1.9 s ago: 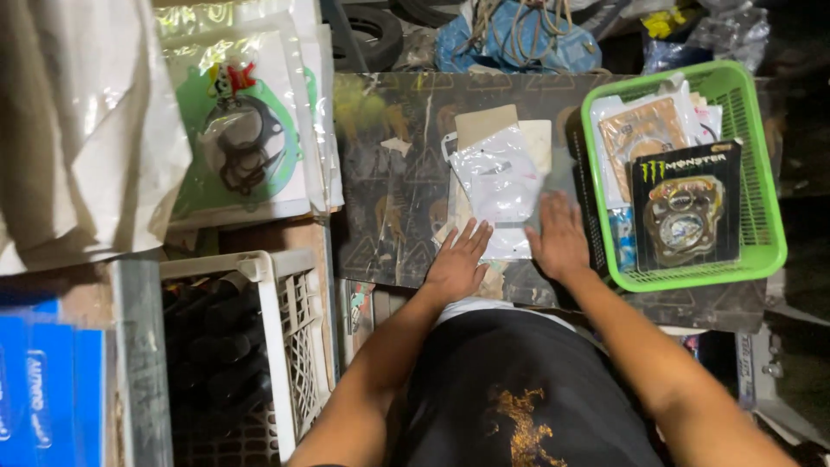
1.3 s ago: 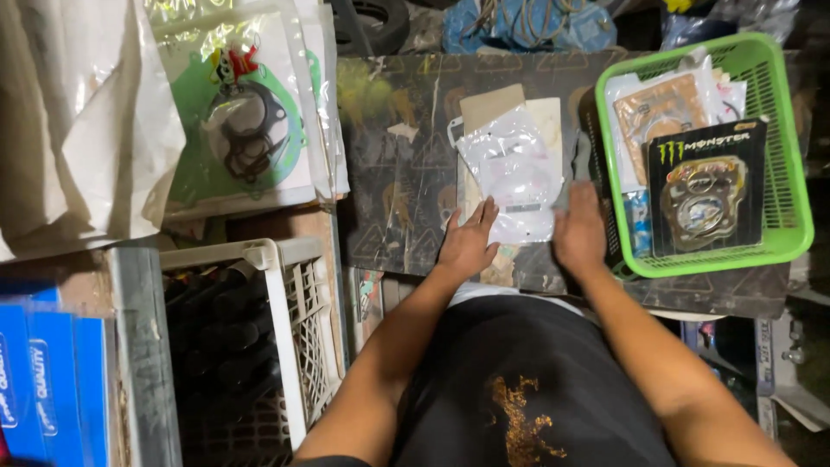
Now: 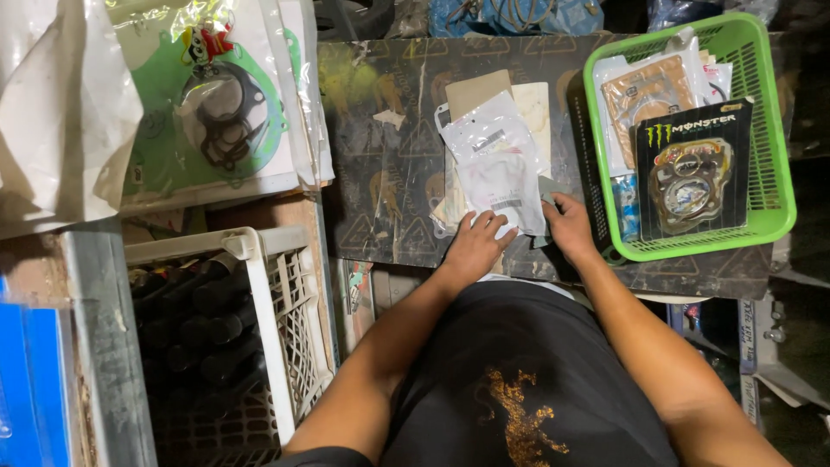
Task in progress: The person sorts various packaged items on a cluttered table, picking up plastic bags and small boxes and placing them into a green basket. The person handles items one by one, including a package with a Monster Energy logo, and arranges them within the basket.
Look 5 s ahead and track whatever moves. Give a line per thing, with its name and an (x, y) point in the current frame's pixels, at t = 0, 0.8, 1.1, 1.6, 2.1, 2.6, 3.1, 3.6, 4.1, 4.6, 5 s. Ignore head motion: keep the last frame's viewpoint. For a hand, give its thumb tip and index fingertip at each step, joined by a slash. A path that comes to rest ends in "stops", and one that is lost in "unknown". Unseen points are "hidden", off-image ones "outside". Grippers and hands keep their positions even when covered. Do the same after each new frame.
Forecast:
grey wiping cloth: (547, 201) (524, 220) (548, 153) (509, 154) (548, 151) (537, 199) (500, 207) (562, 199) (555, 185) (527, 194) (535, 185)
black gasket in white packet with red logos: (499, 195) (515, 175) (511, 187) (527, 189) (520, 196) (519, 183) (521, 194) (517, 188) (525, 168) (647, 130) (647, 130)
black gasket in white packet with red logos: (482, 127) (482, 127) (482, 127) (482, 127) (482, 127) (482, 127) (482, 127) (482, 127) (482, 127) (482, 127) (493, 144)
left hand: (503, 248)/(513, 233) (531, 189)/(514, 176) (495, 193)/(485, 166) (482, 230)/(487, 210) (480, 233)/(493, 202) (476, 233)/(489, 201) (473, 236)/(484, 211) (472, 235)/(487, 202) (460, 204)/(452, 168) (471, 204)/(461, 169) (473, 214)/(469, 178)
right hand: (541, 203)/(536, 200) (522, 208)/(520, 208) (552, 176)/(552, 157) (494, 206)/(495, 172) (514, 203)/(518, 171) (521, 210)/(532, 193) (505, 250)/(478, 215) (559, 213)/(554, 181) (557, 171)/(560, 169) (536, 187)/(538, 173) (543, 178)/(545, 163)

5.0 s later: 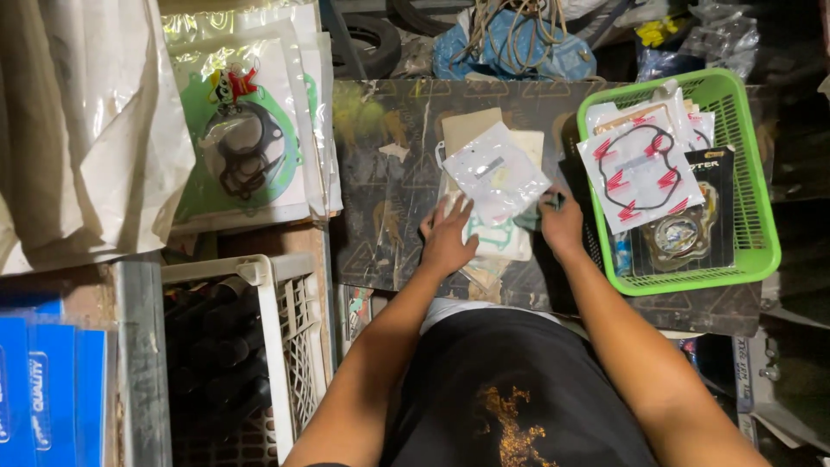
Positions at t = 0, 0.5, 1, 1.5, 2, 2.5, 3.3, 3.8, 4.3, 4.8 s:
grey wiping cloth: (536, 211) (529, 195) (523, 210) (539, 216) (503, 185) (533, 183) (534, 202) (555, 219) (522, 219) (507, 215)
black gasket in white packet with red logos: (497, 174) (498, 161) (508, 165) (511, 204) (513, 211) (499, 210) (509, 217) (511, 214) (521, 217) (523, 213)
left hand: (475, 238)/(472, 203) (479, 255)/(484, 217) (481, 256)/(483, 216) (477, 254)/(494, 226) (478, 259)/(488, 237) (479, 261)/(491, 237) (480, 262)/(484, 215) (484, 261)/(485, 210) (520, 226)/(518, 235) (483, 269)/(496, 232)
right hand: (543, 204)/(545, 190) (526, 196)/(534, 165) (523, 198)/(539, 193) (526, 214)/(541, 193) (482, 212)/(501, 177) (506, 215)/(522, 181) (519, 240)/(521, 206) (542, 223)/(551, 200) (506, 223)/(511, 201) (504, 253)/(500, 223)

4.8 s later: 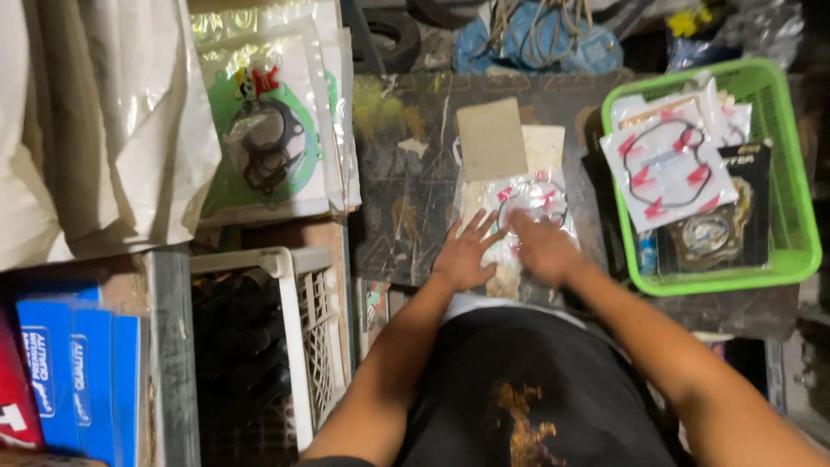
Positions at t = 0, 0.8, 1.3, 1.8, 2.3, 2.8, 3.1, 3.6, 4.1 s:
grey wiping cloth: (516, 213) (525, 179) (528, 195) (513, 216) (544, 217) (569, 219) (573, 206) (557, 231) (574, 259)
black gasket in white packet with red logos: (532, 210) (507, 215) (514, 213) (526, 209) (521, 211) (514, 208) (521, 215) (509, 234) (698, 173)
left hand: (492, 267)/(505, 230) (484, 265)/(497, 231) (482, 253)/(486, 212) (480, 241)/(487, 212) (483, 250)/(499, 234) (481, 245)/(498, 230) (485, 242)/(497, 237) (455, 222)/(469, 214) (455, 224)/(468, 220)
right hand: (514, 251)/(509, 221) (512, 217)/(527, 186) (513, 224)/(516, 199) (512, 273)/(506, 236) (521, 270)/(526, 235) (551, 255)/(555, 226) (560, 233)/(560, 204) (541, 217)/(548, 217) (639, 215)/(622, 211)

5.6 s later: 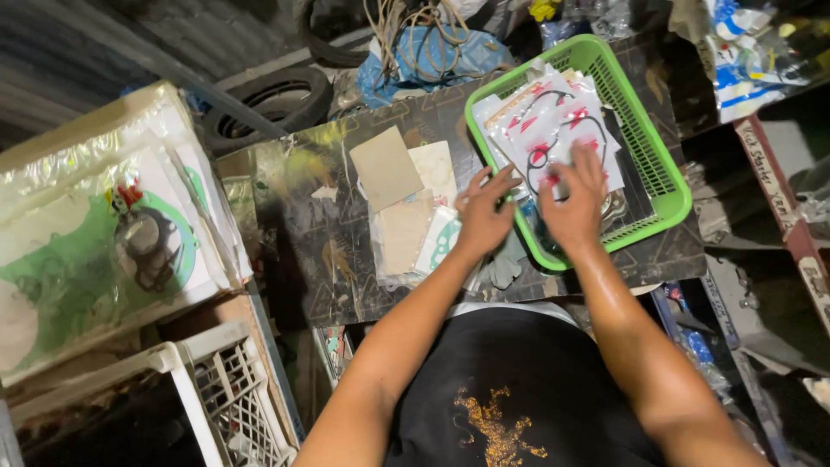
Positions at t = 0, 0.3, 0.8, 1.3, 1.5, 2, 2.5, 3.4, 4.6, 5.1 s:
grey wiping cloth: (501, 266) (501, 266) (501, 266) (501, 266) (482, 269) (470, 259) (454, 239) (389, 249) (429, 253) (404, 277)
black gasket in white packet with red logos: (568, 149) (564, 166) stops
green gasket pack with brown cardboard back: (385, 167) (385, 167) (391, 173) (424, 211) (423, 224) (441, 243) (439, 241) (434, 241) (433, 226) (420, 244)
left hand: (511, 206)/(522, 183) (426, 214)/(431, 202) (398, 214)/(377, 202) (408, 229)/(408, 231) (412, 245)/(411, 248) (431, 267)/(426, 266) (429, 265)/(425, 262) (418, 286)/(400, 246) (438, 271)/(434, 267) (406, 297)/(412, 275)
right hand: (545, 183)/(550, 171) (468, 221)/(468, 188) (434, 182)/(439, 171) (453, 230)/(455, 225) (493, 292)/(474, 237) (493, 261)/(480, 224) (478, 238)/(471, 220) (415, 273)/(401, 243) (453, 245)/(445, 228) (428, 303)/(415, 269)

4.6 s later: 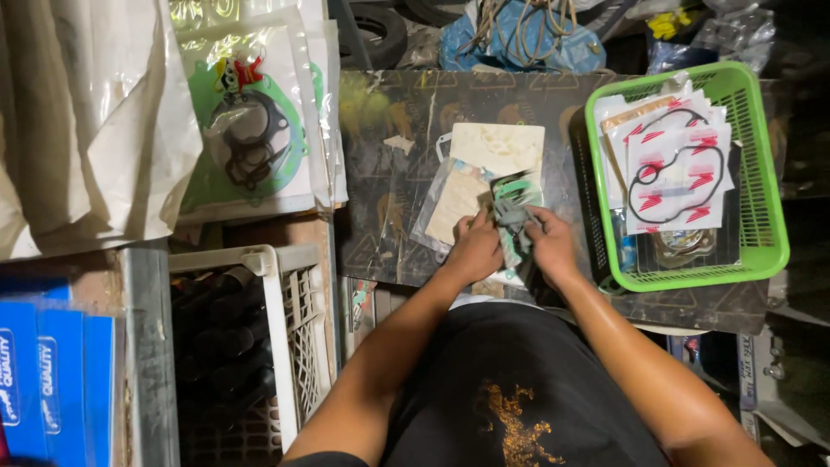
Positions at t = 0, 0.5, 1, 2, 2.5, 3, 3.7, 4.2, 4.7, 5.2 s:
grey wiping cloth: (514, 226) (481, 242) (493, 205) (543, 202) (536, 213) (539, 214) (488, 220) (483, 202) (466, 203) (532, 203)
green gasket pack with brown cardboard back: (515, 201) (498, 215) (483, 208) (493, 215) (649, 184) (654, 196) stops
green gasket in clear packet with red label: (518, 254) (518, 254) (518, 254) (518, 254) (518, 254) (506, 252) (490, 255) (511, 197) (509, 202) (511, 212)
left hand: (504, 248)/(497, 243) (464, 265)/(475, 245) (460, 266)/(480, 240) (467, 193)/(469, 194) (465, 207)/(465, 206) (477, 230)/(459, 214) (476, 224)/(471, 220) (470, 246)/(485, 225) (472, 253)/(478, 238) (472, 254)/(483, 231)
right hand: (528, 226)/(525, 208) (485, 277)/(481, 240) (473, 235)/(485, 190) (521, 200)/(529, 190) (603, 211)/(571, 208) (529, 235)/(563, 201) (493, 255)/(500, 247) (497, 236)/(487, 199) (474, 237)/(467, 205) (523, 231)/(526, 204)

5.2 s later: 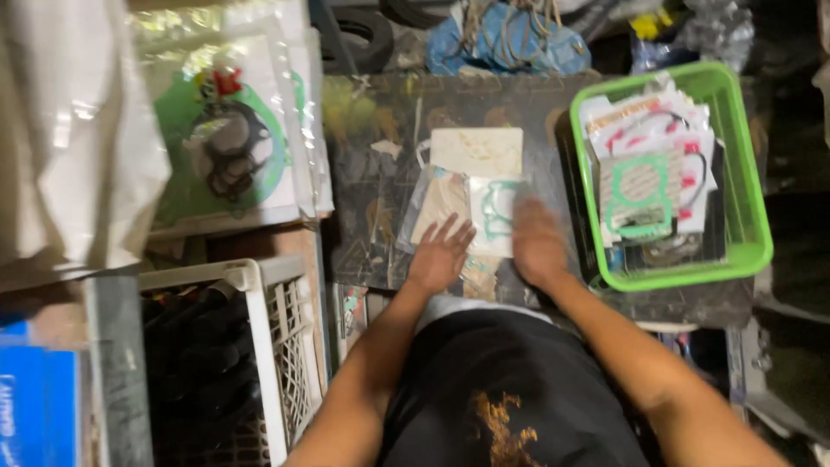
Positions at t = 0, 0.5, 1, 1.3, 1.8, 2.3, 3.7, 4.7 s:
grey wiping cloth: (524, 202) (557, 212) (513, 236) (504, 235) (496, 204) (521, 203) (526, 194) (553, 227)
green gasket in clear packet with red label: (502, 214) (509, 207) (505, 208) (525, 210) (522, 216) (504, 215) (510, 223) (520, 218)
left hand: (466, 254)/(476, 231) (471, 253)/(481, 228) (479, 237)/(479, 219) (496, 205)/(500, 214) (479, 259)/(486, 238) (471, 259)/(486, 236) (473, 260)/(490, 233) (477, 242)/(488, 232)
right hand: (516, 230)/(518, 202) (564, 229)/(564, 202) (526, 219)/(526, 219) (506, 222)/(506, 212) (487, 247)/(487, 214) (497, 238)/(515, 201) (511, 216)/(519, 184) (526, 236)/(544, 239)

